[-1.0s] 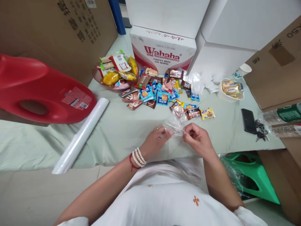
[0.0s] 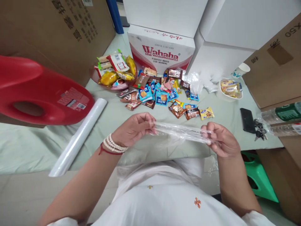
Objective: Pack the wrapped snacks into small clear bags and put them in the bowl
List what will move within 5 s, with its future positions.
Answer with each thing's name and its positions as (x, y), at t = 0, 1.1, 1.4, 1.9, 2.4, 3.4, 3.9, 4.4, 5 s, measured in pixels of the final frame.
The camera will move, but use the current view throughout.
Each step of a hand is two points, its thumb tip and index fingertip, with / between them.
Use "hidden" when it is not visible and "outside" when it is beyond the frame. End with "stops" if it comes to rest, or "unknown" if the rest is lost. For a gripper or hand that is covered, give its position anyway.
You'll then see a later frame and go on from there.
clear plastic bag: (180, 132) (166, 124) (167, 126) (172, 125) (174, 121) (163, 126) (167, 130) (165, 124) (157, 135)
left hand: (157, 123)/(151, 123) (167, 121)/(168, 121) (162, 121)/(164, 120) (167, 119)/(167, 132) (165, 119)/(165, 127) (153, 117)/(156, 124) (156, 120)/(155, 122) (143, 122)/(141, 126) (137, 123)/(136, 121)
right hand: (206, 135)/(208, 136) (182, 120)/(179, 128) (175, 119)/(180, 123) (181, 121)/(183, 124) (191, 119)/(193, 122) (174, 128)/(175, 132) (178, 128)/(181, 133) (184, 125)/(188, 130) (183, 129)/(189, 134)

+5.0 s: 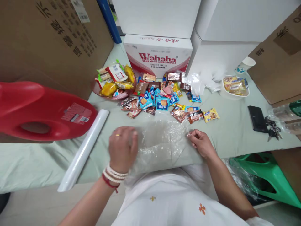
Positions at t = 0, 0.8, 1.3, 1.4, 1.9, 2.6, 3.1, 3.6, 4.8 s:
clear plastic bag: (160, 143) (174, 142) (171, 143) (171, 144) (172, 143) (171, 147) (168, 147) (168, 147) (166, 149)
brown snack packet: (179, 114) (178, 112) (204, 102) (202, 112) (195, 118) (166, 134) (164, 143) (169, 130) (166, 137)
brown snack packet: (195, 116) (195, 116) (195, 116) (195, 116) (194, 120) (162, 139) (162, 144) (168, 132) (165, 138)
left hand: (138, 133)/(137, 130) (157, 146)/(164, 137) (155, 153)/(156, 137) (155, 153)/(156, 137) (154, 152)/(156, 138) (154, 151)/(155, 137) (155, 151)/(155, 137) (154, 151)/(154, 136) (145, 159)/(149, 143)
right hand: (187, 134)/(193, 139) (180, 112)/(183, 110) (203, 105)/(200, 103) (200, 114)/(196, 111) (201, 122)/(201, 117) (164, 141)/(162, 129) (170, 143)/(159, 134) (173, 137)/(168, 127) (173, 152)/(168, 133)

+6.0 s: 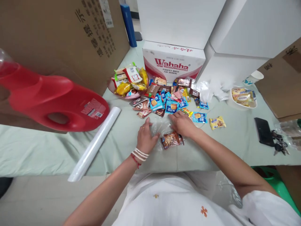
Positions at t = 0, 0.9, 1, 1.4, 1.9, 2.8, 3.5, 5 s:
clear plastic bag: (166, 133) (166, 142) (166, 143) (171, 142) (178, 137) (176, 137) (181, 132) (261, 80)
brown snack packet: (172, 140) (168, 142) (168, 142) (171, 141) (177, 136) (176, 137) (180, 131) (261, 80)
brown snack packet: (171, 141) (168, 143) (168, 142) (170, 142) (177, 136) (175, 137) (178, 132) hidden
left hand: (157, 133)/(149, 118) (154, 137)/(158, 138) (149, 141)/(152, 144) (158, 143)/(155, 141) (173, 144)/(178, 136) (175, 138)/(170, 129) (177, 133)/(176, 128) unknown
right hand: (173, 125)/(170, 117) (175, 145)/(166, 145) (176, 144)/(166, 141) (175, 145)/(163, 145) (178, 151)/(172, 143) (181, 140)/(182, 137) (188, 135)/(185, 136) (265, 90)/(265, 88)

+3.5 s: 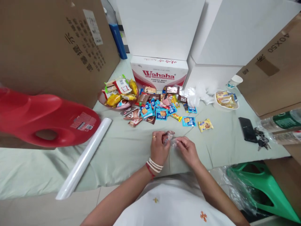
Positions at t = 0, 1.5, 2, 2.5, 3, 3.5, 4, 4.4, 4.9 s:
clear plastic bag: (169, 137) (235, 87) stops
brown snack packet: (168, 137) (235, 87) stops
white bowl of snacks: (226, 100) (226, 100) (221, 97) (233, 94) stops
clear plastic bag: hidden hidden hidden hidden (194, 100) (177, 127) (174, 127) (179, 140) (177, 136)
right hand: (177, 140)/(175, 141) (243, 92)/(243, 90) (218, 95)/(221, 89) (230, 103)/(226, 103) (199, 102)/(198, 102) (183, 128)/(184, 128) (185, 129)/(186, 131) (191, 129)/(192, 130) (185, 128)/(186, 131)

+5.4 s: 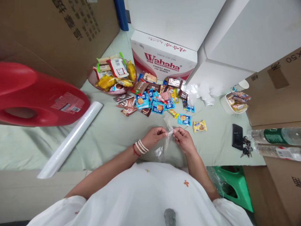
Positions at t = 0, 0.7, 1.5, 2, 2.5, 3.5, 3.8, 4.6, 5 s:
clear plastic bag: (167, 132) (168, 139) (171, 137) (169, 142) (164, 138) (169, 140) (165, 141) (163, 143) (159, 140)
pink snack packet: (165, 96) (165, 96) (165, 96) (165, 96) (165, 96) (165, 96) (167, 95) (164, 138) (165, 136)
left hand: (170, 134)/(166, 136) (168, 132)/(165, 135) (163, 131)/(160, 133) (168, 133)/(163, 136) (146, 129)/(143, 134) (149, 138)/(153, 129) (149, 147)/(153, 131) (149, 146)/(153, 128) (132, 140)/(134, 130)
right hand: (174, 130)/(174, 134) (173, 134)/(173, 134) (180, 130)/(178, 131) (173, 130)/(174, 132) (187, 130)/(185, 133) (197, 127)/(196, 128) (171, 95)/(172, 98) (167, 138)/(169, 128) (166, 140)/(164, 132)

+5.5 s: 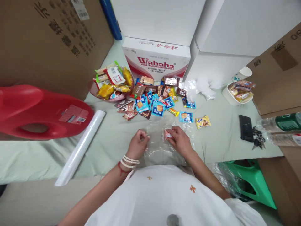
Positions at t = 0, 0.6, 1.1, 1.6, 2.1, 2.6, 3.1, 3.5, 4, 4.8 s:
clear plastic bag: (165, 141) (165, 145) (168, 142) (171, 140) (172, 141) (168, 141) (170, 146) (163, 145) (168, 145) (166, 145)
red-brown snack packet: (130, 116) (130, 116) (130, 116) (130, 116) (130, 116) (130, 116) (130, 116) (130, 116) (149, 115) (165, 132)
blue biscuit packet: (158, 109) (158, 109) (158, 109) (158, 109) (162, 93) (164, 96) stops
left hand: (148, 136)/(145, 137) (148, 140)/(153, 140) (151, 140)/(155, 132) (154, 148)/(153, 132) (152, 147)/(152, 130) (138, 154)/(153, 141) (135, 162)/(149, 149) (138, 162)/(150, 152) (144, 155)/(151, 153) (140, 151)/(147, 148)
right hand: (169, 138)/(167, 130) (169, 140)/(167, 131) (160, 92)/(158, 87) (166, 105)/(162, 97) (166, 98)/(163, 92) (185, 167)/(179, 151) (184, 139)/(177, 135) (145, 119)/(141, 119) (152, 114)/(152, 116) (167, 136)/(164, 128)

